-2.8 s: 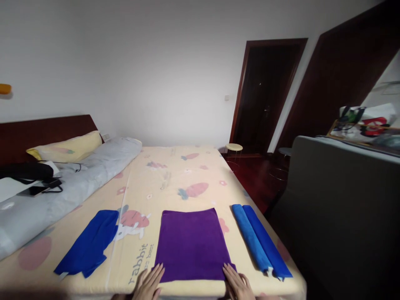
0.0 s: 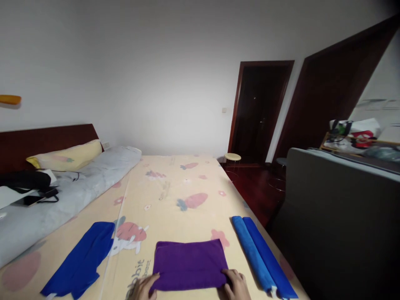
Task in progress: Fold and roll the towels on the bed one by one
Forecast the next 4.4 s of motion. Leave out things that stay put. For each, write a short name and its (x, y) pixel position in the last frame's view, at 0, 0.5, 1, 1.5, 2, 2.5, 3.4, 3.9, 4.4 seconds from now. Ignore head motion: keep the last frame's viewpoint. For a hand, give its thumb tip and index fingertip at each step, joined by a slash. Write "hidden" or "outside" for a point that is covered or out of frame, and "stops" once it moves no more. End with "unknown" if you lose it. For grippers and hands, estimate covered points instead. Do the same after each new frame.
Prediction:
purple towel: (190, 265) (188, 274) (190, 271) (188, 275) (187, 270) (188, 266) (195, 277) (227, 222) (255, 238)
left hand: (153, 290)/(161, 275) (157, 279)/(160, 266) (164, 295)/(171, 276) (152, 281)/(160, 268) (175, 286)/(183, 259) (155, 282)/(168, 259) outside/(195, 291) outside/(194, 288) outside/(196, 294)
right hand: (227, 283)/(220, 271) (217, 275)/(214, 262) (223, 289)/(215, 269) (226, 270)/(221, 268) (199, 286)/(190, 262) (223, 271)/(212, 254) (199, 262)/(194, 254) (235, 192)/(233, 188) (274, 267)/(264, 256)

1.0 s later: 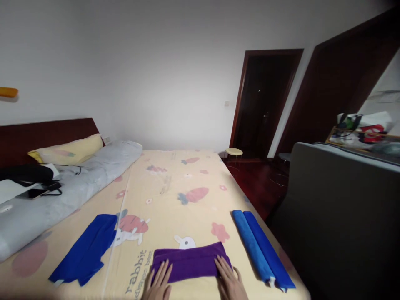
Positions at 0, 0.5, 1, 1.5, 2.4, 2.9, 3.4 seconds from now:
purple towel: (191, 262) (188, 266) (187, 261) (188, 258) (195, 268) (227, 217) (255, 232)
left hand: (165, 284)/(172, 266) (154, 271)/(161, 259) (175, 276)/(184, 251) (157, 272)/(169, 251) (195, 294)/(195, 280) outside/(194, 277) outside/(196, 283)
right hand: (223, 279)/(215, 260) (226, 261)/(221, 259) (199, 276)/(190, 253) (222, 263)/(211, 246) (200, 255)/(194, 248) (236, 187)/(234, 183) (273, 259)/(263, 249)

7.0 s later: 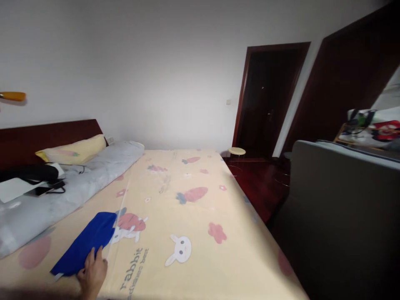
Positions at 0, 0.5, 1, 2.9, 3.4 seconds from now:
royal blue towel: (88, 243) (89, 242) (159, 254) (206, 257) (192, 259)
left hand: (101, 259)/(100, 250) (100, 250)/(103, 247) (178, 249)/(179, 251) (177, 247)/(176, 243) (140, 238)/(142, 243)

